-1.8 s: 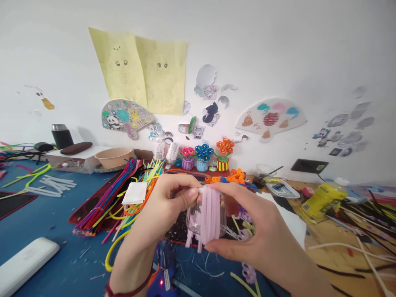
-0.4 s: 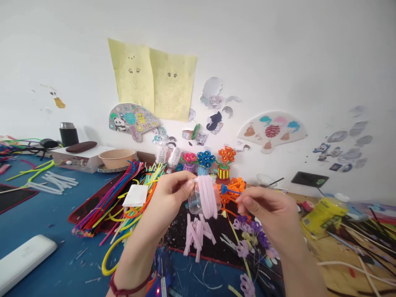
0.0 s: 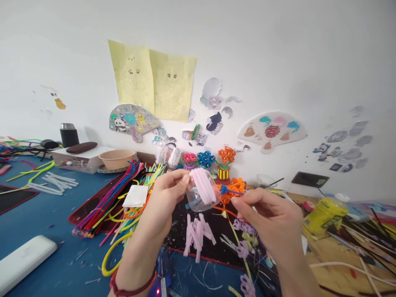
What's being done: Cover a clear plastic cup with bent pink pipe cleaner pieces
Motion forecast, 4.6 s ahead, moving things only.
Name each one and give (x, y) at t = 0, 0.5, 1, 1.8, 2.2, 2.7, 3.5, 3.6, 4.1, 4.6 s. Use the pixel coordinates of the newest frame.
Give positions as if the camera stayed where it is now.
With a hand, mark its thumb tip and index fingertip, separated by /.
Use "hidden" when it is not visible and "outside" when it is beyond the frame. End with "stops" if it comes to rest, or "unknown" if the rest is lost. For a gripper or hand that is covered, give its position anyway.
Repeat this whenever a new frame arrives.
clear plastic cup with pink pipe cleaner strips: (202, 190) (208, 203) (208, 210) (209, 215) (213, 216) (212, 216) (215, 217) (214, 215) (212, 213) (210, 212)
left hand: (197, 178)/(193, 189) (207, 185)/(206, 196) (210, 191)/(207, 199) (211, 192)/(213, 207) (212, 195)/(214, 209) (209, 196)/(211, 208) (208, 195)/(212, 208) (207, 196)/(211, 207) (203, 193)/(210, 203) (202, 192)/(209, 203)
right hand: (233, 200)/(240, 212) (220, 211)/(218, 180) (214, 229)/(214, 190) (216, 214)/(219, 197) (221, 213)/(218, 194) (223, 204)/(217, 200) (224, 206)/(216, 199) (221, 208)/(215, 195) (219, 207)/(212, 193) (217, 207)/(210, 194)

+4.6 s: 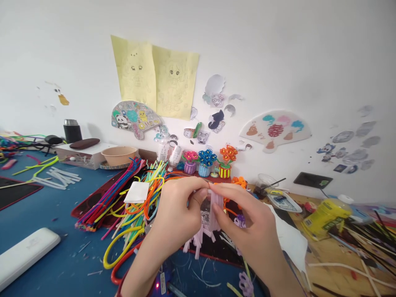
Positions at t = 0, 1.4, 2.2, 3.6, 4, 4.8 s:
clear plastic cup with pink pipe cleaner strips: (210, 210) (192, 261) (194, 270) (201, 277) (201, 276) (204, 252)
left hand: (203, 190)/(210, 201) (194, 234)/(197, 247) (197, 258)/(196, 256) (194, 269)/(209, 259) (192, 268)/(209, 259) (193, 268)/(209, 230)
right hand: (218, 206)/(210, 192) (201, 259)/(197, 225) (202, 286)/(203, 234) outside/(213, 234) outside/(213, 233) (217, 261)/(213, 225)

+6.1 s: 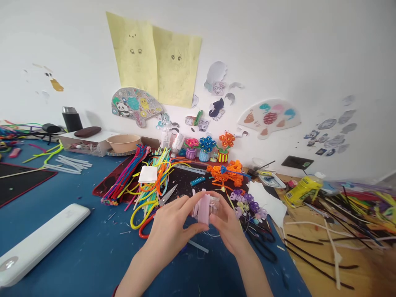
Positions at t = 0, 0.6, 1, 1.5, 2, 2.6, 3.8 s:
clear plastic cup with pink pipe cleaner strips: (207, 209) (214, 210) (213, 210) (207, 194) (192, 187) (204, 186) (207, 183)
left hand: (205, 225)/(204, 194) (205, 226)/(216, 194) (208, 224)/(214, 196) (151, 236)/(155, 227) (185, 229)/(183, 224) (203, 214)/(201, 232) (181, 193)/(182, 208)
right hand: (211, 216)/(209, 195) (217, 218)/(214, 193) (216, 217)/(212, 194) (207, 200)/(211, 181) (194, 195)/(198, 176) (203, 192)/(213, 173) (206, 191)/(214, 174)

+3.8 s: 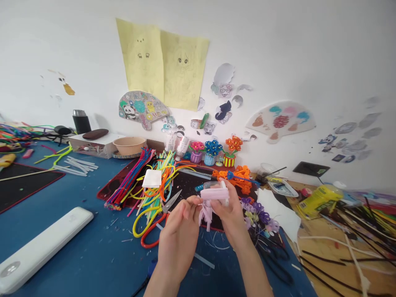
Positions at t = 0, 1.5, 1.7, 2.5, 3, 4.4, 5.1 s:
clear plastic cup with pink pipe cleaner strips: (215, 193) (197, 186) (195, 187) (192, 185) stops
short pink pipe cleaner piece: hidden hidden hidden (200, 205) (217, 219) (218, 241) (215, 229)
right hand: (213, 201)/(222, 182) (197, 195)/(192, 176) (197, 194)/(188, 180) (206, 213)/(204, 214) (221, 213)/(217, 217) (214, 238)/(212, 251) (214, 228)/(210, 223)

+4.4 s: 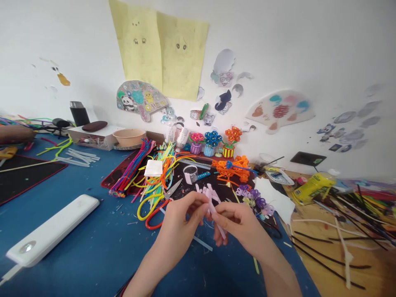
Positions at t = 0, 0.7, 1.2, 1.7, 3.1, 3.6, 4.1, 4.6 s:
short pink pipe cleaner piece: (216, 219) (213, 209) (205, 206) (199, 201) (192, 196) stops
blue hot glue gun: (176, 236) (176, 236) (176, 236) (176, 236) (178, 228) (177, 226) stops
left hand: (208, 205)/(210, 207) (204, 209)/(205, 206) (194, 202)/(194, 202) (189, 199)/(190, 199) (183, 237)/(178, 233) (179, 233)/(175, 237) stops
right hand: (212, 216)/(210, 227) (212, 207)/(209, 204) (219, 213)/(215, 208) (213, 206)/(207, 203) (206, 200)/(200, 199) (204, 202)/(199, 200) stops

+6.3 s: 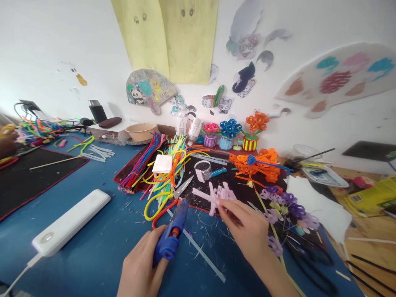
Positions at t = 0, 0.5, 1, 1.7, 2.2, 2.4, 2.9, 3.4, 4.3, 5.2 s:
clear plastic cup with pink pipe cleaner strips: (203, 171) (203, 171) (201, 164) (207, 169) (205, 171) (205, 171) (210, 167) (216, 170) (229, 184) (232, 183)
short pink pipe cleaner piece: (205, 196) (218, 188) (234, 183) (236, 179) (247, 174) (243, 177) (233, 183) (232, 186) (233, 190) (235, 191)
blue hot glue gun: (173, 233) (198, 248) stops
left hand: (166, 246)/(166, 231) (190, 230)/(194, 215) (200, 169)/(199, 171) (219, 178)/(216, 178) (178, 201)/(172, 213) (189, 175)/(196, 171) (203, 175)/(206, 180) (210, 180)/(212, 183) (221, 195)/(220, 198) (230, 201)/(232, 200)
right hand: (224, 206)/(219, 206) (234, 199)/(230, 199) (245, 194)/(242, 196) (251, 193)/(247, 194) (261, 189)/(260, 191) (257, 191)/(254, 191) (246, 195)/(243, 197) (243, 196)/(239, 198) (242, 195)/(236, 197) (242, 195)/(242, 197)

